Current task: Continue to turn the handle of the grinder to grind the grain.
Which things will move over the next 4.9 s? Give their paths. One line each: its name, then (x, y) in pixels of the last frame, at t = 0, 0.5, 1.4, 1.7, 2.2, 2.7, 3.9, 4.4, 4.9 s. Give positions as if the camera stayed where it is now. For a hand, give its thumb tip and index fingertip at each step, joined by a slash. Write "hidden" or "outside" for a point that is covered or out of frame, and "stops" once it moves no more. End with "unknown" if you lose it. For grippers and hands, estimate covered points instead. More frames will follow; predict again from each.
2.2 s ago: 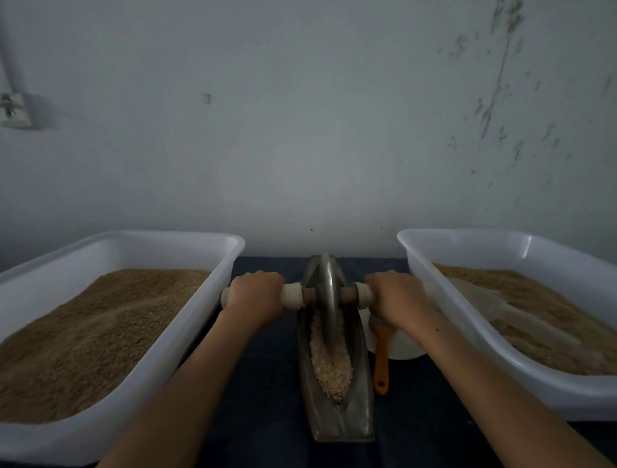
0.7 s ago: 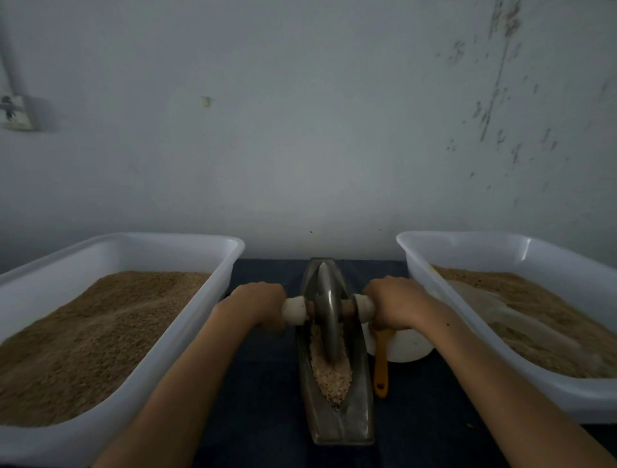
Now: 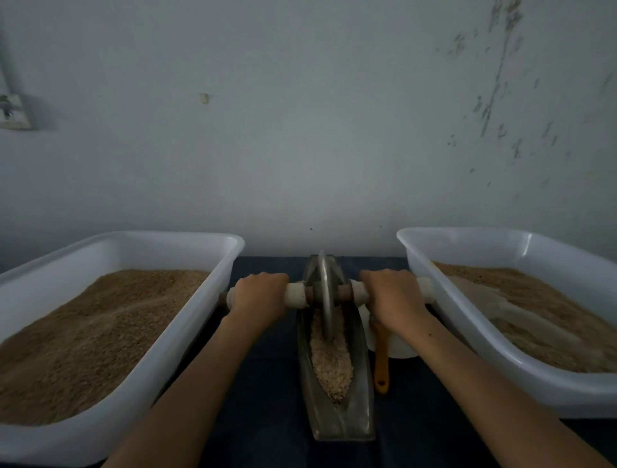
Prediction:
metal grinding wheel with white handles: (326, 294) (329, 309) (330, 310) (331, 296) (327, 308) (328, 296) (327, 294) (329, 308) (326, 294)
left hand: (285, 297)/(283, 286) (280, 331)/(276, 311) (279, 334)/(278, 314) (285, 300)/(284, 287) (280, 330)/(278, 308) (285, 303)/(283, 289) (284, 298)/(282, 288) (281, 329)/(278, 306) (281, 298)/(281, 286)
right hand: (366, 296)/(362, 288) (373, 325)/(376, 315) (377, 331)/(379, 322) (368, 303)/(366, 299) (374, 322)/(373, 312) (366, 295)/(363, 291) (363, 294)/(359, 288) (372, 324)/(374, 317) (365, 295)/(362, 292)

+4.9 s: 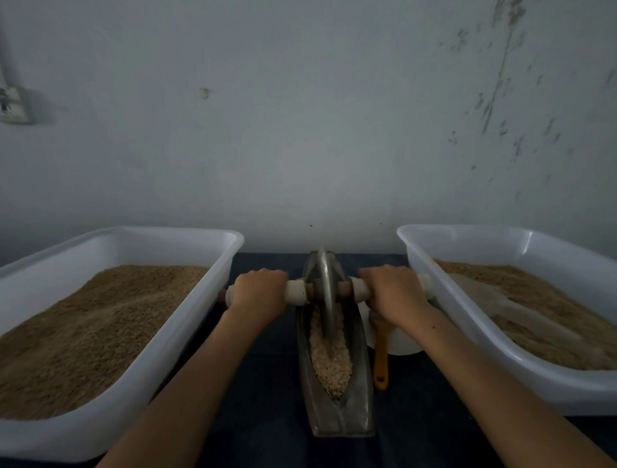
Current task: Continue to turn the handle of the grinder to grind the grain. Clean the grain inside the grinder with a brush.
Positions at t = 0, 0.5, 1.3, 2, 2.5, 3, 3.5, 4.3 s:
metal grinding wheel with white handles: (326, 290) (328, 304) (328, 298) (325, 295) (326, 297) (326, 297) (317, 287) (313, 253)
orange-handled brush: (381, 343) (381, 343) (381, 343) (381, 343) (381, 343) (381, 352) (390, 314) (350, 286)
left hand: (281, 294)/(281, 282) (281, 325)/(278, 304) (285, 316)/(282, 298) (289, 310)/(288, 299) (289, 308)/(287, 295) (290, 305)/(284, 296) (285, 300)/(276, 297) (276, 267)/(271, 260)
right hand: (365, 291)/(362, 288) (371, 319)/(371, 311) (371, 304)/(367, 299) (359, 305)/(353, 270) (375, 330)/(355, 313) (375, 332)/(363, 321) (391, 313)/(373, 304) (333, 286)/(324, 287)

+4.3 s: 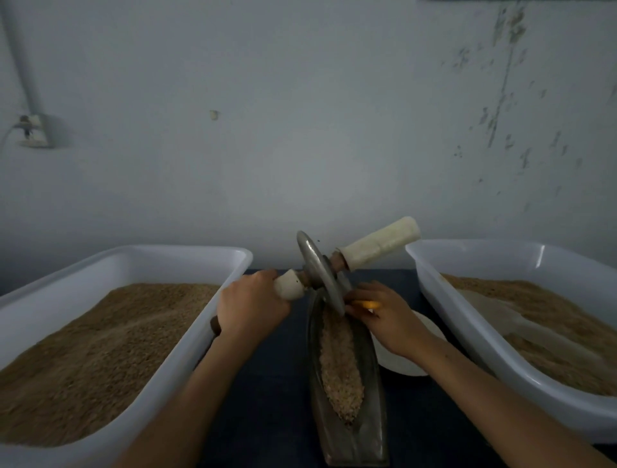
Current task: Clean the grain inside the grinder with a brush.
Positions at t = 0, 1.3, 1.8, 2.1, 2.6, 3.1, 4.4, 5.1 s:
metal grinding wheel with white handles: (321, 271) (316, 260) (322, 268) (324, 271) (318, 271) (321, 272) (322, 274) (327, 276)
orange-handled brush: (359, 305) (356, 311) (368, 310) (360, 338) (362, 309) (351, 332) (397, 295) (400, 353)
left hand: (284, 286)/(280, 279) (283, 281)/(275, 277) (284, 287)/(282, 277) (286, 289)/(285, 280) (281, 289)/(282, 277) (285, 288)/(283, 278) (284, 287)/(282, 282) (288, 290)/(285, 291)
right hand: (342, 305)/(333, 305) (351, 307)/(340, 312) (362, 273)/(360, 301) (344, 301)/(348, 329) (353, 280)/(352, 305) (336, 313)/(339, 331) (397, 263)/(392, 286) (399, 353)/(372, 319)

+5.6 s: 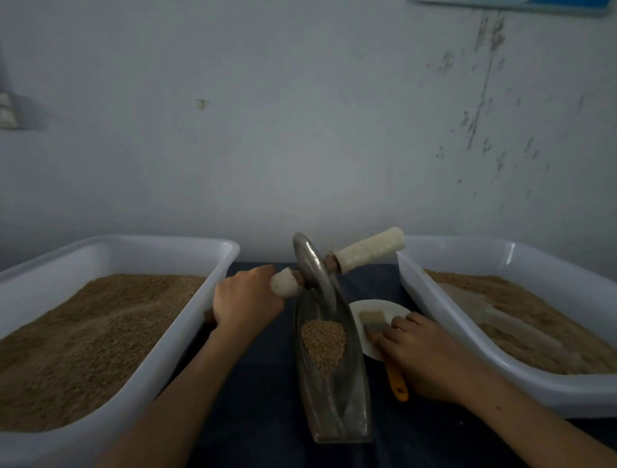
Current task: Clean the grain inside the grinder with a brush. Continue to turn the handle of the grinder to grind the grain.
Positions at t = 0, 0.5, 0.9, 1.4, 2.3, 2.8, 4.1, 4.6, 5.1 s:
metal grinding wheel with white handles: (314, 271) (321, 283) (321, 300) (320, 297) (326, 308) (323, 303) (329, 317) (322, 299) (323, 312)
left hand: (275, 286)/(274, 286) (283, 292)/(279, 289) (283, 308)/(280, 301) (286, 304)/(284, 297) (289, 315)/(288, 301) (287, 308)/(287, 295) (285, 328)/(281, 316) (291, 300)/(288, 289) (284, 328)/(282, 314)
right hand: (395, 365)/(367, 331) (374, 290)/(358, 258) (369, 311)/(357, 287) (359, 296)/(348, 280) (364, 311)/(363, 309) (360, 303)/(356, 296) (373, 339)/(372, 332) (358, 299)/(354, 291) (365, 320)/(366, 315)

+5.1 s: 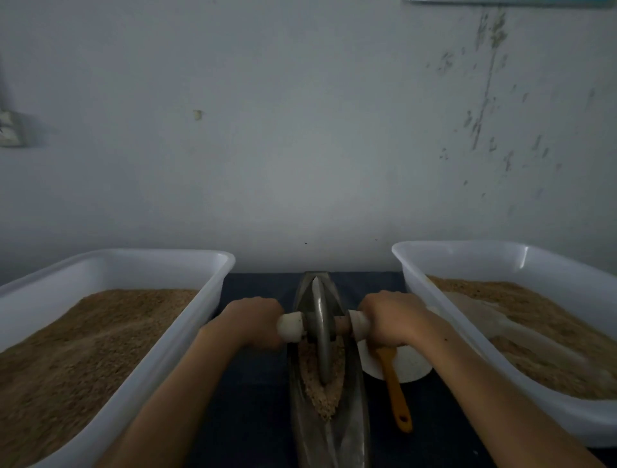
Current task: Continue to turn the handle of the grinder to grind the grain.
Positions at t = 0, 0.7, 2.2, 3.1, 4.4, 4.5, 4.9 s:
metal grinding wheel with white handles: (322, 326) (322, 324) (319, 313) (323, 309) (320, 320) (320, 324) (320, 315)
left hand: (280, 345)/(278, 330) (280, 344)/(279, 325) (287, 313)/(285, 301) (284, 310)/(282, 296) (281, 338)/(279, 316) (281, 343)/(279, 321) (280, 327)/(278, 309)
right hand: (367, 335)/(368, 329) (369, 338)/(369, 330) (356, 313)/(351, 306) (355, 305)/(355, 303) (364, 321)/(359, 318) (367, 330)/(365, 326) (361, 317)/(358, 311)

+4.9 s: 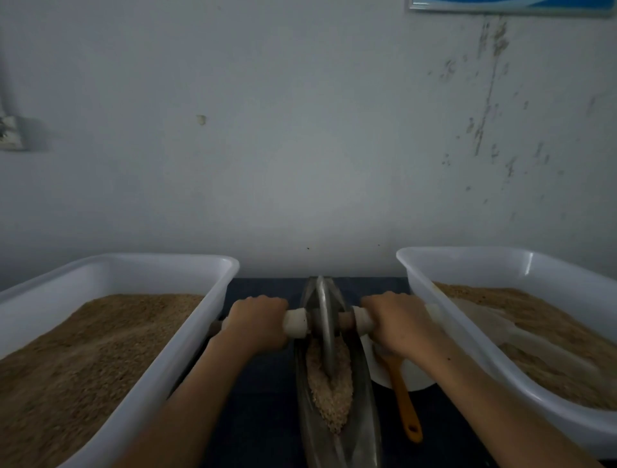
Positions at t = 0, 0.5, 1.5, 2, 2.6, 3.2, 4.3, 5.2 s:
metal grinding wheel with white handles: (326, 321) (327, 331) (325, 334) (326, 317) (331, 340) (325, 323) (329, 335) (325, 331)
left hand: (286, 334)/(283, 315) (281, 351)/(279, 330) (276, 358)/(277, 336) (278, 324)/(275, 306) (272, 364)/(268, 356) (272, 343)/(269, 321) (268, 355)/(268, 328) (274, 354)/(270, 330)
right hand: (368, 324)/(365, 318) (375, 339)/(378, 334) (375, 339)/(378, 337) (370, 321)/(365, 311) (379, 361)/(380, 346) (368, 317)/(365, 314) (380, 350)/(380, 337) (371, 330)/(368, 322)

